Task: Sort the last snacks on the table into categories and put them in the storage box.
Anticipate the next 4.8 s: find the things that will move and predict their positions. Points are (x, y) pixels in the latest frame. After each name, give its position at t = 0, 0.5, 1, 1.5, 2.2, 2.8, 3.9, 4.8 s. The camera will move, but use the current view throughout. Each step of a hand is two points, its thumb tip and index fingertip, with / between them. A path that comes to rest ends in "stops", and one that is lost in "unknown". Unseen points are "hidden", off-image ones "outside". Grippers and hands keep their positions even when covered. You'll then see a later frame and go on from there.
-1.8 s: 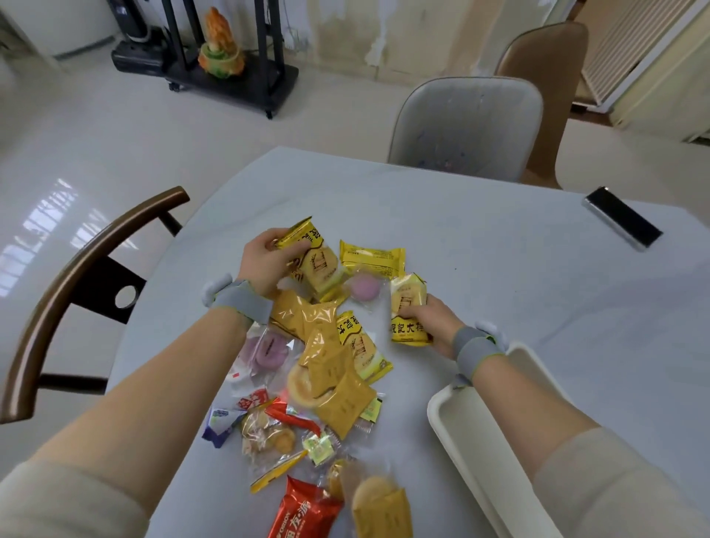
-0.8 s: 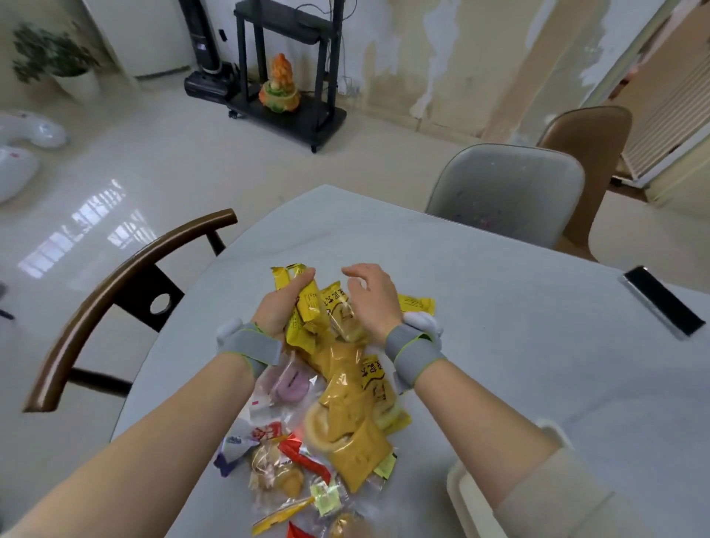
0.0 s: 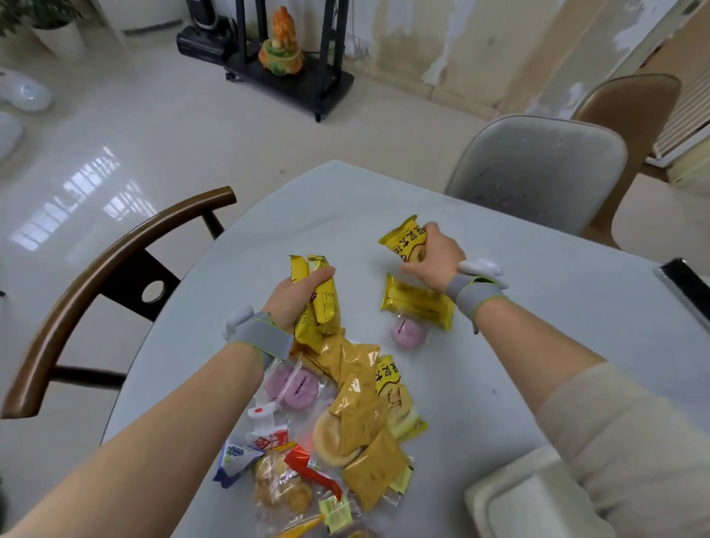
yellow printed snack packet: (304, 305) (325, 299) (331, 312) (465, 401) outside (526, 526) (519, 519) (519, 519)
yellow printed snack packet: (325, 297) (345, 294) (354, 302) (493, 409) outside (544, 515) stops
yellow printed snack packet: (406, 241) (400, 284) (429, 297) (556, 447) outside (574, 529) (563, 514) (563, 514)
yellow printed snack packet: (418, 302) (400, 299) (444, 297) (548, 424) (654, 524) (563, 496) (587, 524) (587, 524)
bunch of gold snack sachets: (375, 468) (375, 468) (375, 468) (375, 468) (375, 468) (375, 468) hidden (367, 439)
left hand: (334, 270)/(331, 286) (356, 267)/(352, 283) (363, 291)/(359, 298) (534, 410)/(498, 366) outside/(603, 536) outside/(560, 470) outside/(532, 467) (319, 390)/(318, 373)
right hand: (398, 264)/(419, 241) (398, 308)/(410, 275) (420, 291)/(430, 291) (515, 383)/(497, 379) outside/(623, 497) outside/(551, 477) (635, 533)/(600, 501) (380, 463)/(377, 448)

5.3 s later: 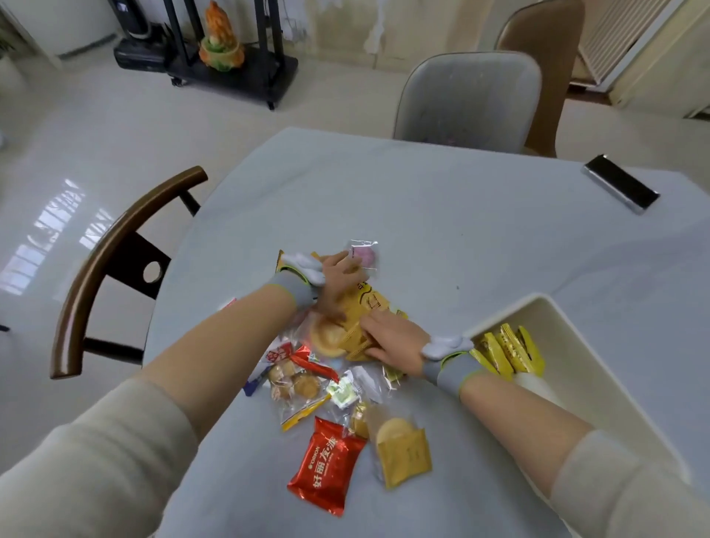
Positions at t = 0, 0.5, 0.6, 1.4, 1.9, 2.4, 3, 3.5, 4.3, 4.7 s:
bunch of gold snack sachets: (359, 338) (364, 346) (366, 347) (316, 250) (342, 257) (316, 270) (389, 293) (389, 272) (414, 268) (544, 310)
bunch of gold snack sachets: (348, 302) (356, 309) (353, 308) (302, 281) (252, 254) (274, 259) (329, 286) (319, 254) (379, 257) (488, 285)
left hand: (345, 314)/(367, 270) (343, 312)/(335, 302) (334, 308)/(328, 301) (313, 287)/(316, 268) (261, 241)/(251, 246) (278, 232)/(263, 243) (340, 284)/(324, 272) (328, 235)/(316, 225) (400, 267)/(372, 258) (515, 299)/(478, 276)
right hand: (365, 345)/(369, 332) (371, 359)/(352, 323) (372, 360)/(357, 329) (306, 245)/(305, 236) (325, 259)/(335, 253) (311, 288)/(321, 275) (373, 294)/(392, 282) (376, 266)/(388, 257) (407, 246)/(417, 260) (526, 303)/(528, 294)

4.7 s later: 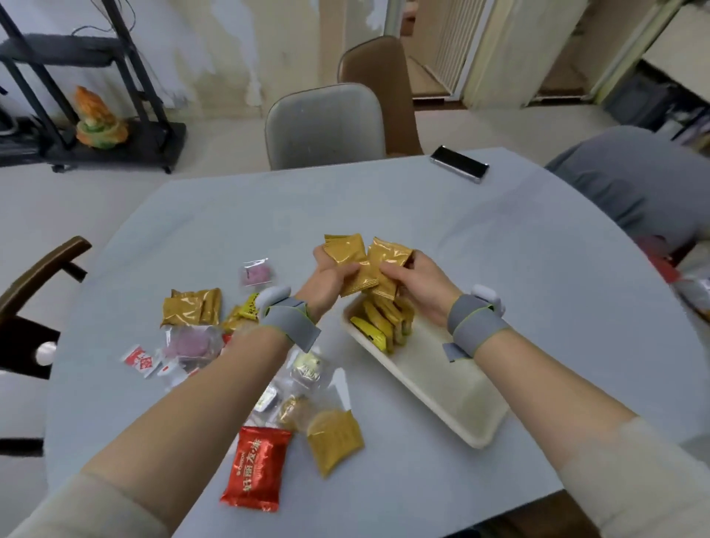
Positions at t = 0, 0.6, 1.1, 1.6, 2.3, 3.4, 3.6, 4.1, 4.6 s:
bunch of gold snack sachets: (388, 266) (410, 362) (391, 358) (392, 373) (392, 373) (387, 374) (390, 374) (385, 368) (390, 361)
bunch of gold snack sachets: (349, 262) (397, 290) (401, 300) (448, 328) (421, 360) (414, 363) (413, 365) (410, 362) (412, 356)
left hand: (359, 263)/(337, 256) (402, 310)/(393, 275) (397, 319)/(392, 287) (429, 341)/(446, 311) (408, 352)/(416, 344) (411, 344)/(413, 347) (406, 348)/(412, 350) (398, 346)/(404, 348) (374, 288)/(384, 276)
right hand: (369, 263)/(380, 259) (407, 377)/(421, 356) (388, 369)/(395, 358) (406, 388)/(416, 375) (415, 376)/(416, 363) (416, 380)/(411, 359) (415, 387)/(410, 374) (407, 392)/(399, 375) (407, 291)/(402, 300)

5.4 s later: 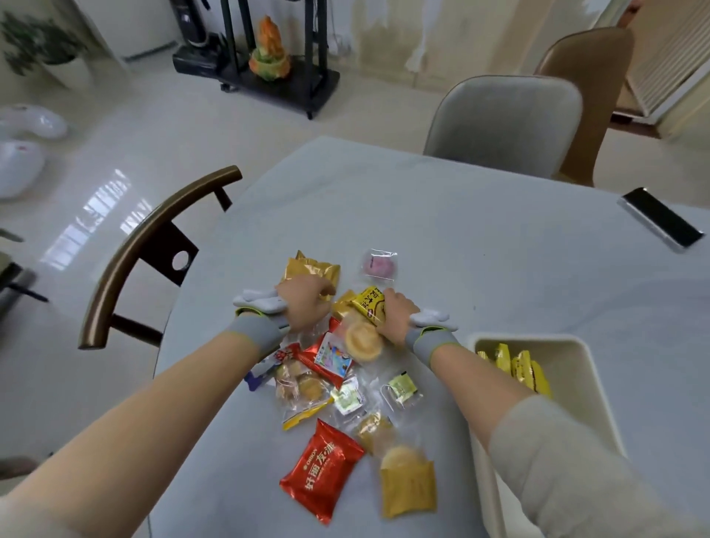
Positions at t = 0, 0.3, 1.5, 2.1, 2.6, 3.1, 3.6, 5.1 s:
yellow printed snack packet: (372, 305) (387, 310) (390, 274) (400, 282) (358, 283) (343, 291) (388, 259) (568, 393)
stack of gold snack sachets: (312, 272) (312, 272) (318, 262) (328, 282) (293, 261) (286, 263) (326, 267) (525, 328)
gold snack sachet: (345, 304) (345, 304) (345, 304) (345, 304) (342, 302) (334, 305) (349, 253) (520, 322)
left hand: (327, 296)/(335, 286) (338, 306)/(345, 293) (311, 245)/(301, 245) (325, 285)/(325, 277) (296, 251)/(288, 259) (271, 245)/(282, 248) (303, 246)/(310, 266) (535, 313)/(524, 322)
right hand: (379, 320)/(385, 299) (386, 332)/(405, 308) (386, 267)/(396, 274) (394, 285)/(411, 282) (351, 299)/(364, 289) (338, 314)/(351, 298) (361, 254)/(364, 248) (551, 404)/(558, 405)

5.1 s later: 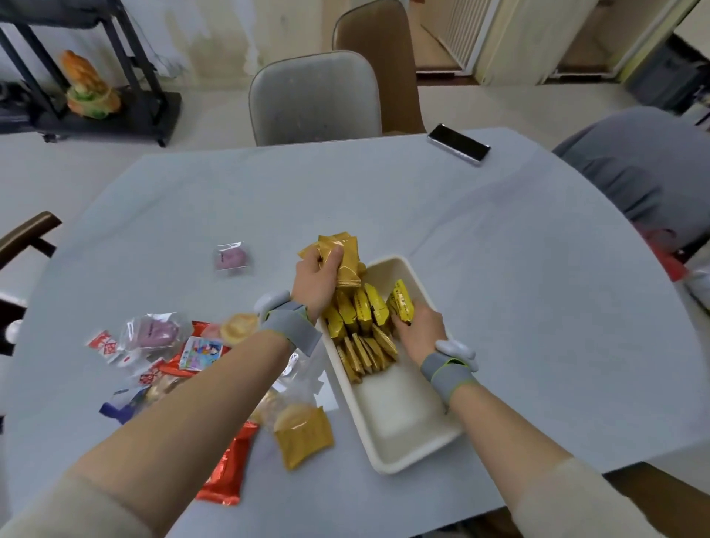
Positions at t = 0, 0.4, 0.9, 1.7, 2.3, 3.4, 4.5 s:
yellow printed snack packet: (402, 301) (388, 280) hidden hidden (396, 277) stops
stack of gold snack sachets: (339, 260) (346, 268) (364, 247) (379, 247) (350, 264) (421, 333) (414, 324)
gold snack sachet: (318, 254) (325, 257) (344, 234) (417, 311) (399, 330) (395, 339) (395, 339)
left hand: (340, 245)/(340, 256) (351, 253)/(347, 263) (364, 237)/(361, 253) (366, 255)/(366, 210) (346, 273)/(338, 252) (412, 315)/(425, 320) (382, 329)/(379, 334)
right hand: (394, 315)/(403, 314) (391, 302)/(396, 297) (373, 266)/(380, 246) (418, 321)/(426, 311) (397, 349)/(400, 328) (380, 357)/(383, 346) (422, 349)/(406, 339)

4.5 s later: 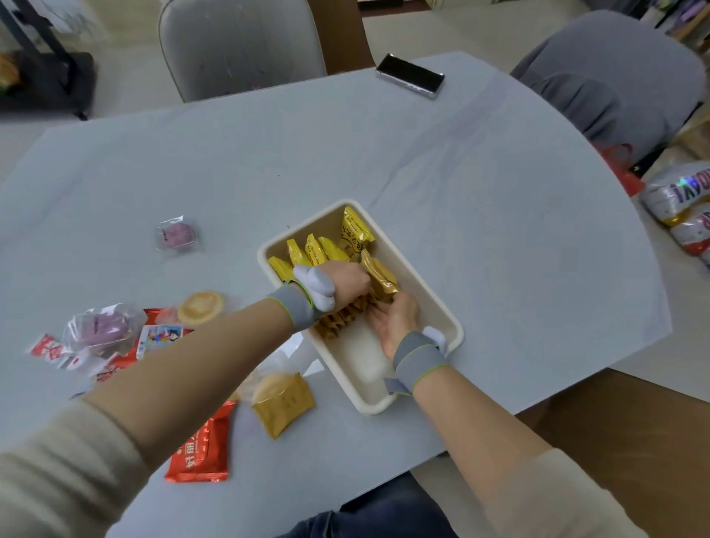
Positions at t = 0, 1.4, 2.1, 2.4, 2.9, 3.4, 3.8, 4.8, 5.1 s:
stack of gold snack sachets: (379, 275) hidden (356, 284) stops
purple cake in clear wrapper: (176, 234) (176, 234) (174, 242) (168, 252) (149, 314) (110, 360) (97, 359) outside (38, 394)
purple cake in clear wrapper: (111, 327) (111, 327) (115, 315) (94, 307) (112, 327) (78, 372) (69, 372) outside (11, 407)
purple cake in clear wrapper: (90, 329) (90, 329) (90, 329) (90, 329) (90, 329) (90, 329) (90, 329) (67, 328) (70, 381)
left hand: (349, 285)/(346, 291) (73, 316)/(77, 309) (133, 306)/(92, 306) (115, 300)/(73, 290) (126, 314)/(148, 300) (136, 387)/(93, 303) (74, 353)/(105, 353) (9, 404)/(3, 417) (61, 382)/(79, 387)
right hand: (393, 299)/(376, 292) (178, 244)/(183, 247) (179, 249)/(184, 238) (169, 263)/(174, 252) (140, 281)/(144, 317) (85, 376)/(88, 374) (94, 389)/(114, 344) (65, 336)/(79, 321) (92, 404)/(81, 384)

